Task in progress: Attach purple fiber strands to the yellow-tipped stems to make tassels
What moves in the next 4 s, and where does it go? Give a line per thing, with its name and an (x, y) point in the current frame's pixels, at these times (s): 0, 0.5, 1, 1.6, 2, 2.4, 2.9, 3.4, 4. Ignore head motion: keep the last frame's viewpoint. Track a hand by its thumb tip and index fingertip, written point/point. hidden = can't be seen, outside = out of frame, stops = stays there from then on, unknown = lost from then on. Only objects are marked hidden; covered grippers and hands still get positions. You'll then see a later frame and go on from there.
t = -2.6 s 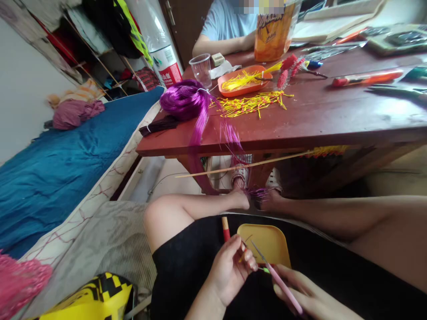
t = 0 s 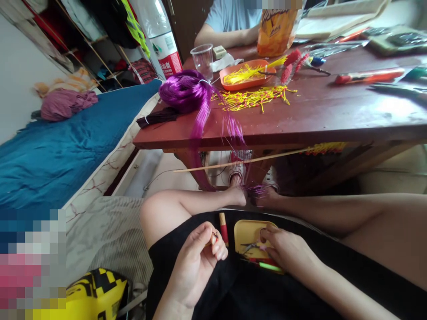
pink-handled scissors: (260, 245) (270, 258) stops
red lighter: (260, 260) (260, 260) (268, 262) (281, 264) (293, 266) (265, 260) stops
yellow-tipped stem with dark thread: (216, 235) (237, 236) (232, 234) (238, 243) (246, 247) (252, 251) (252, 248) stops
left hand: (214, 229)/(211, 244) (232, 226)/(230, 240) (233, 229)/(229, 242) (238, 233)/(237, 246) (245, 239)/(244, 254) (251, 246)/(247, 257) (251, 244)/(249, 255) (251, 244)/(249, 257) (250, 243)/(246, 256)
right hand: (273, 244)/(265, 242) (292, 160)/(287, 164) unknown

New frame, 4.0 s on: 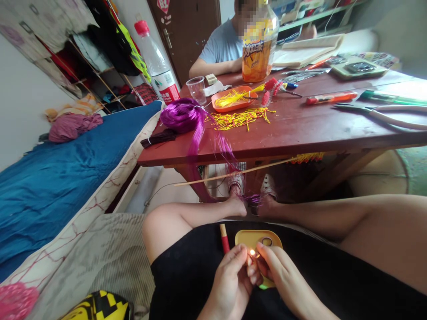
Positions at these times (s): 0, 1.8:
red lighter: (260, 261) (260, 274)
yellow-tipped stem with dark thread: (250, 253) (244, 244)
left hand: (248, 248)/(245, 262) (230, 243)/(237, 251)
right hand: (256, 240)/(264, 271) (258, 247)/(254, 255)

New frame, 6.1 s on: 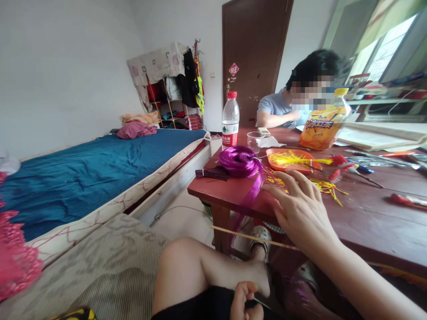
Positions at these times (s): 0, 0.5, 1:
right hand: (278, 199)/(264, 188) (275, 203)/(259, 197) (283, 207)/(264, 206)

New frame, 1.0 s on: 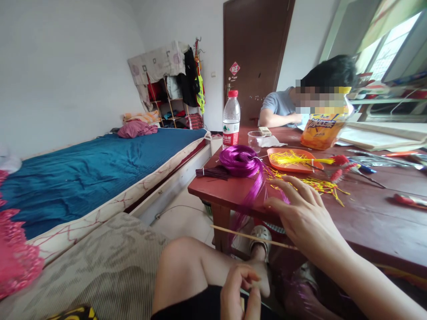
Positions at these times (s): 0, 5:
left hand: (260, 281)/(259, 282) (266, 299)/(260, 314)
right hand: (284, 207)/(264, 206) outside

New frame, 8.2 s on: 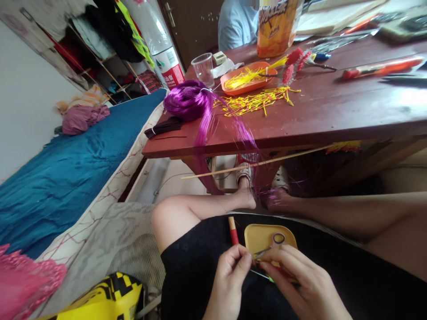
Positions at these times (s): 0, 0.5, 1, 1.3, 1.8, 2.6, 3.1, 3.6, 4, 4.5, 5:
left hand: (252, 252)/(254, 266) (253, 252)/(254, 266) (255, 252)/(255, 269) (255, 252)/(256, 268) (254, 253)/(256, 270) (253, 253)/(254, 270) (251, 251)/(253, 270) (252, 251)/(255, 271) (244, 253)/(247, 241) (252, 258)/(255, 267) (255, 260)/(258, 271)

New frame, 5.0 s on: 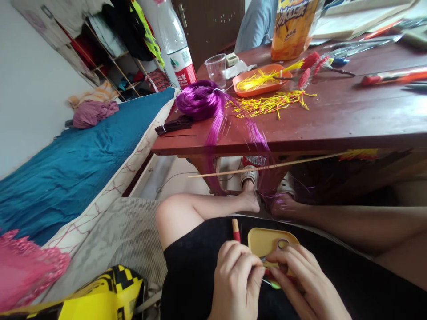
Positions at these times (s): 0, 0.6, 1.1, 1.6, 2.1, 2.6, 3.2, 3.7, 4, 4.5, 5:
red lighter: (275, 272) (275, 272) (275, 272) (275, 272) (270, 272) (294, 255) (288, 263) (288, 263) (286, 263) (283, 259) (283, 276)
yellow-tipped stem with dark thread: (265, 263) (266, 264) (265, 264) (260, 258) (247, 260) (257, 252) (268, 258) (268, 259) (268, 259) (261, 251) (260, 244)
left hand: (261, 263)/(264, 273) (260, 263)/(264, 274) (258, 262)/(262, 274) (252, 259)/(256, 265) (239, 247)/(246, 271) (236, 243)/(247, 275) (247, 246)/(258, 282) (247, 246)/(258, 282) (246, 246)/(257, 281) (239, 240)/(250, 272) (239, 236)/(249, 263)
right hand: (273, 267)/(268, 268) (273, 267)/(269, 272) (273, 268)/(270, 275) (288, 259)/(283, 248) (276, 267)/(269, 268) (287, 256)/(279, 254) (278, 247)/(287, 276) (281, 242)/(286, 274) (280, 242)/(283, 268) (279, 258)/(271, 260) (325, 125)/(314, 128)

